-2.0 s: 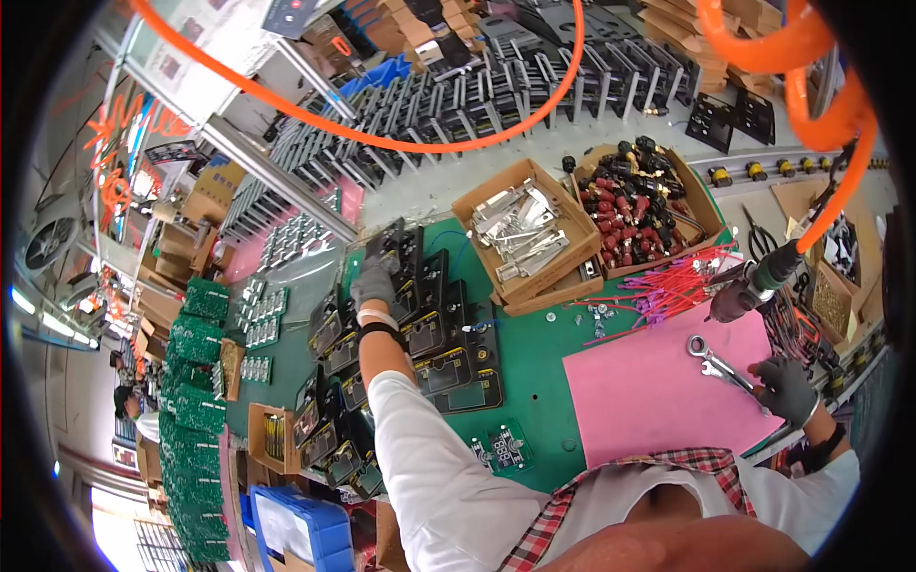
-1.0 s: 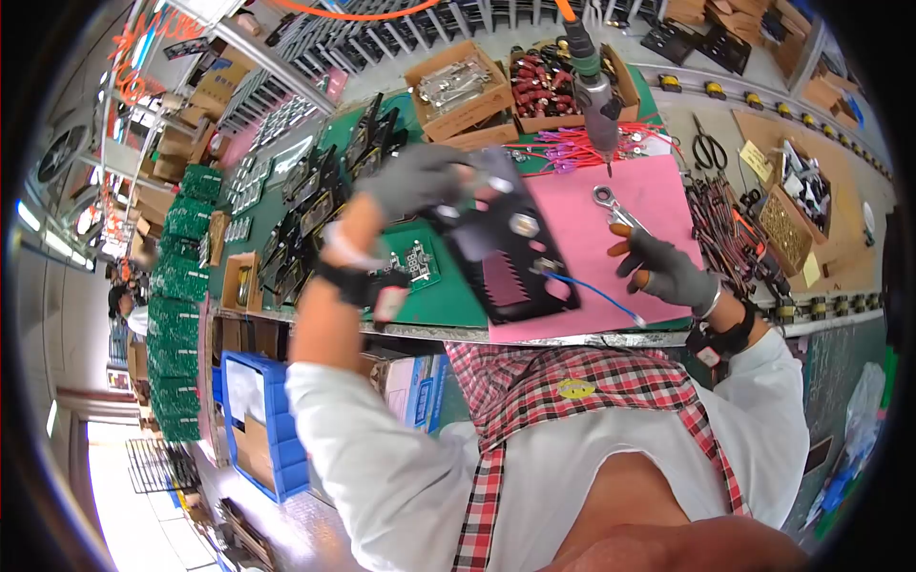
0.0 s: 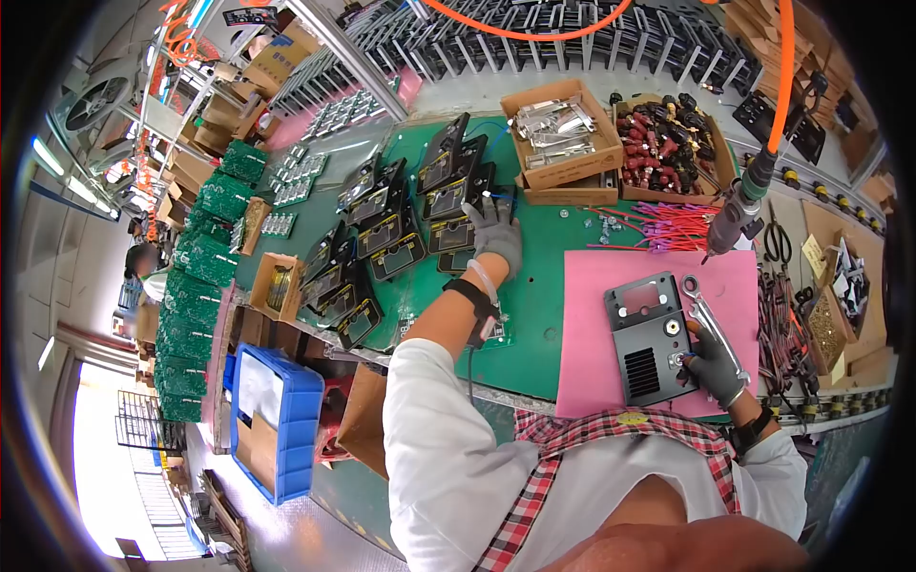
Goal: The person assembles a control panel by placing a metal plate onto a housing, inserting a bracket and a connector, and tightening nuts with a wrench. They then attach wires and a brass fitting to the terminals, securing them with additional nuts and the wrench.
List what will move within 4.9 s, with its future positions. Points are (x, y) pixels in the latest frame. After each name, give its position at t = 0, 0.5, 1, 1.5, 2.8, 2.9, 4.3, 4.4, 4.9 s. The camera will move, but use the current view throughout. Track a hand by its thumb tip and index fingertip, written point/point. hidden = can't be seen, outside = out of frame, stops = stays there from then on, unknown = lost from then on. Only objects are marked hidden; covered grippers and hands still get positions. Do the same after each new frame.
cardboard box full of metal strips: (561, 133) (561, 133) (561, 133) (547, 135) (427, 187) stops
silver metal bracket: hidden hidden hidden hidden hidden hidden (619, 335) (619, 338) (657, 334)
left hand: (503, 261)/(513, 219) (490, 228)/(489, 195) (512, 160)/(498, 171) (507, 171)/(508, 177) (538, 223)/(533, 218) (548, 195)/(542, 190) (617, 323)/(620, 327) (622, 334)/(621, 335) (651, 328)/(653, 328)
right hand: (687, 360)/(687, 325) (689, 360)/(687, 325) (687, 362)/(686, 324) (688, 360)/(686, 326) (723, 292)/(715, 273) (684, 301)/(675, 286) (690, 377)/(687, 363) (690, 375)/(685, 364) (696, 346)/(693, 329)

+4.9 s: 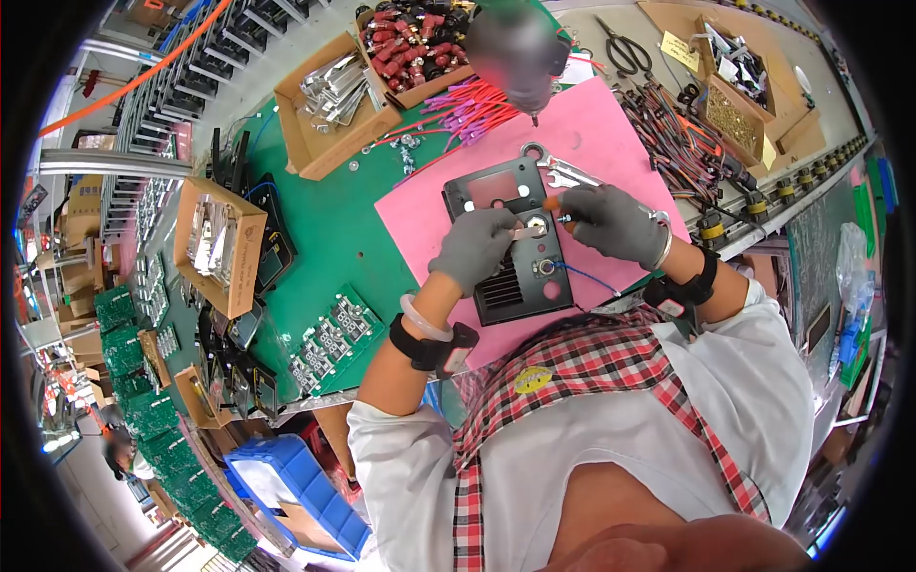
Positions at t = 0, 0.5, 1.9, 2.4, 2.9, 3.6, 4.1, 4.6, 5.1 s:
silver metal bracket: (521, 233) (514, 231) (517, 230) (517, 229) (518, 228) (520, 228) (515, 233) (475, 221) (461, 225)
gray pneumatic screwdriver: (517, 54) (517, 54) (506, 39) (565, 162) (593, 175) (582, 200) (578, 149) (489, 28) (489, 28)
left hand: (508, 232)/(513, 228) (506, 230)/(504, 235) (504, 233)/(505, 234) (499, 230)/(506, 229) (504, 228)/(507, 227) (505, 227)/(510, 223) (501, 228)/(499, 234) (461, 223)/(459, 224) (416, 235)/(416, 224)
right hand: (572, 226)/(558, 210) (545, 231)/(533, 221) (507, 108)/(504, 81) (511, 229)/(489, 179) (519, 238)/(515, 158) (524, 252)/(506, 207) (514, 204)/(498, 155) (465, 61)/(462, 53) (420, 61)/(430, 59)

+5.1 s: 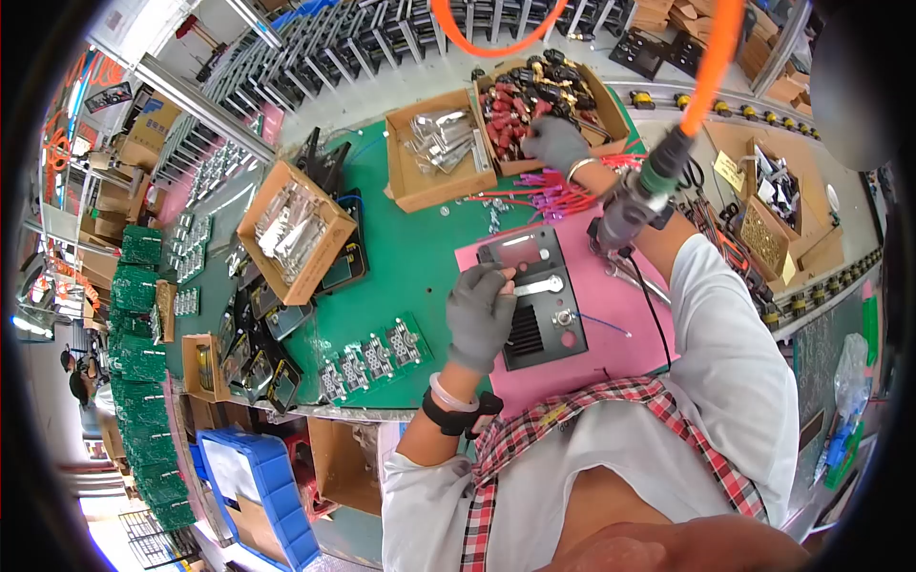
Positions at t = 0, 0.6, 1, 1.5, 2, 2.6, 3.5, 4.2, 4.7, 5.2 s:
black metal panel with blue wire: (532, 296) (532, 296) (532, 296) (532, 296) (532, 296) (532, 296) (532, 296) (532, 296) (524, 311) (527, 326)
silver metal bracket: (532, 287) (532, 287) (532, 287) (532, 287) (532, 287) (532, 287) (532, 287) (532, 287) (526, 290) (521, 312)
red terminal connector: hidden (607, 316) (587, 302) (588, 302) (597, 300) (598, 301) (588, 305) (518, 334) hidden hidden
silver bolt: (554, 283) (554, 283) (554, 283) (554, 283) (554, 283) (554, 283) (554, 283) (554, 283) (556, 290) (549, 311)
left hand: (508, 282)/(510, 273) (616, 321)/(606, 302) (583, 297)/(592, 303) (579, 291)/(587, 310) (593, 293)/(598, 308) (595, 295)/(598, 307) (577, 299)/(585, 309) (505, 326)/(518, 330) (512, 332)/(529, 335) (530, 341)/(548, 343)
right hand: (529, 140)/(536, 141) (624, 306)/(618, 308) (598, 304)/(599, 280) (606, 301)/(607, 263) (602, 300)/(602, 275) (610, 301)/(602, 282) (617, 309)/(611, 289) (596, 305)/(597, 284) (572, 314)/(564, 291) (562, 326)/(563, 308)

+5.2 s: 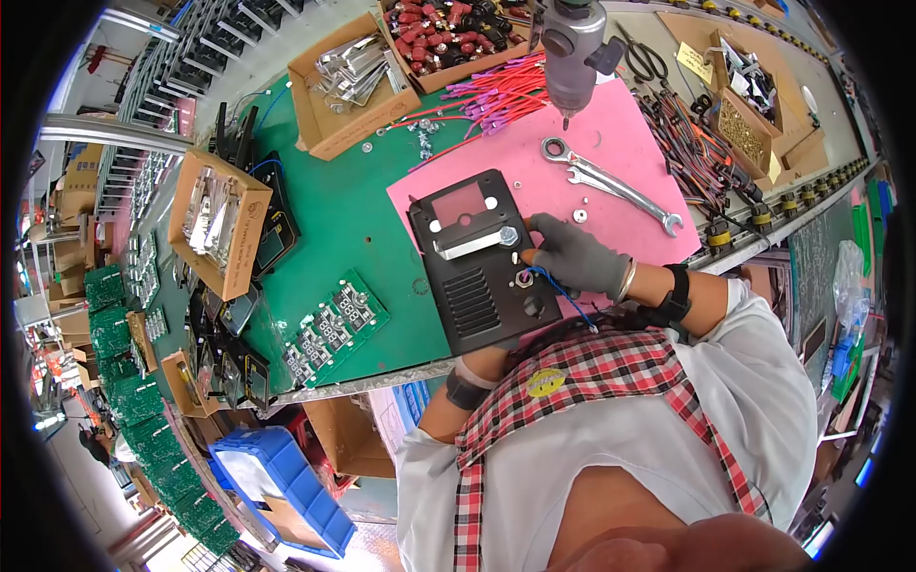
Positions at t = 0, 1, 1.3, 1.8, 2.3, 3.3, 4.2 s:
black metal panel with blue wire: (482, 260) (470, 258) (468, 259) (467, 262) (468, 262) (457, 258) (456, 253)
silver metal bracket: (474, 245) (464, 244) (465, 243) (464, 242) (465, 243) (457, 236) (457, 234)
left hand: (491, 277)/(512, 275) (488, 269)/(508, 265) (494, 269)/(510, 265) (500, 276)/(513, 270) (514, 281)/(521, 273) (484, 320)/(497, 274) (491, 319)/(496, 271)
right hand: (523, 254)/(522, 231) (592, 221)/(590, 213) (530, 247)/(522, 238) (516, 260)/(502, 253) (512, 258)/(503, 255) (505, 256)/(500, 244) (532, 235)/(526, 228)

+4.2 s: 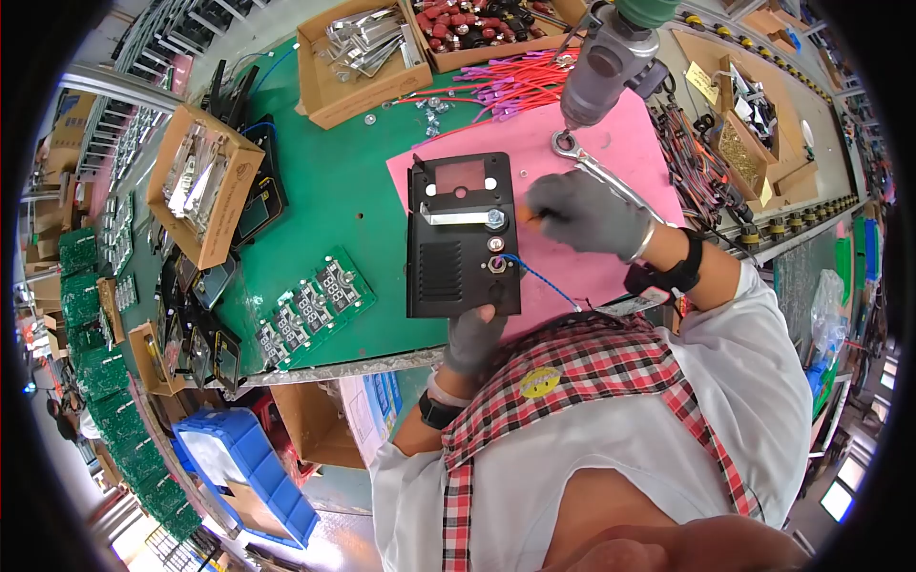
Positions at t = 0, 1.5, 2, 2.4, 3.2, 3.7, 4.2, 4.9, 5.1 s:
right hand: (540, 225)/(535, 218) (502, 230)/(504, 217) (508, 240)/(500, 226) (503, 242)/(502, 231) (510, 249)/(498, 237) (511, 247)/(503, 236) (513, 249)/(507, 237) (511, 243)/(507, 234) (507, 240)/(509, 230)

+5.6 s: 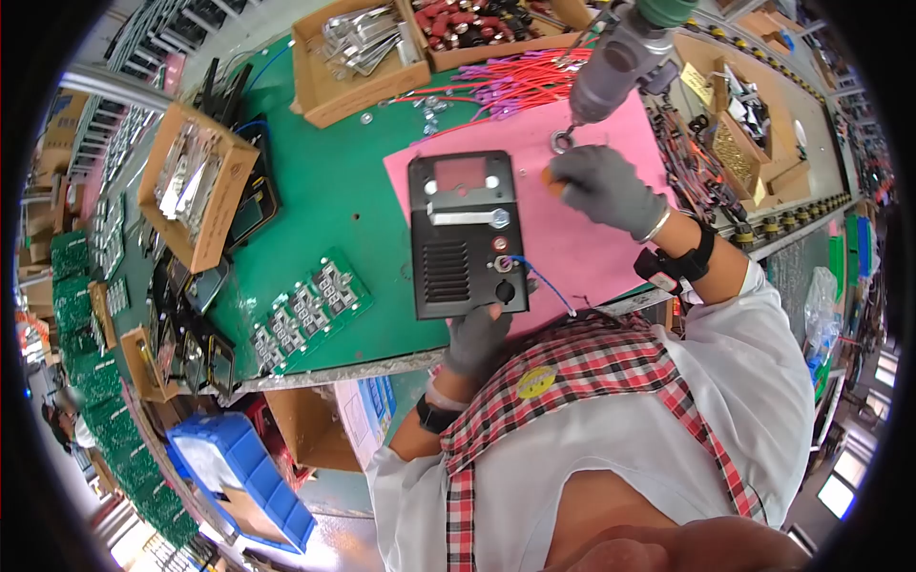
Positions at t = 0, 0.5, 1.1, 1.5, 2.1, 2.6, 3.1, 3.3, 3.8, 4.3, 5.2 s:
silver metal bracket: (467, 217) (467, 219) (476, 230) (466, 232) (464, 233) (467, 234) (469, 232) (470, 233) stops
small silver open-end wrench: (594, 185) (605, 182) (595, 212) (522, 260) (511, 256) (537, 241) (523, 243) (511, 247) (510, 246) (543, 245) (534, 261)
left hand: (492, 298)/(498, 258) (406, 318)/(440, 270) (460, 302)/(447, 269) (457, 302)/(446, 273) (455, 302)/(444, 274) (456, 305)/(449, 277) (456, 300)/(451, 277) (455, 301)/(447, 275) (455, 290)/(454, 268) (458, 292)/(445, 262) (462, 291)/(444, 257)
right hand: (557, 192)/(555, 184) (601, 193)/(600, 179) (584, 212)/(579, 199) (514, 249)/(509, 241) (520, 251)/(515, 237) (545, 245)/(539, 224) (544, 231)/(537, 221) (532, 231)/(530, 222) (531, 231)/(530, 224) (548, 239)/(553, 234) (534, 250)/(544, 258)

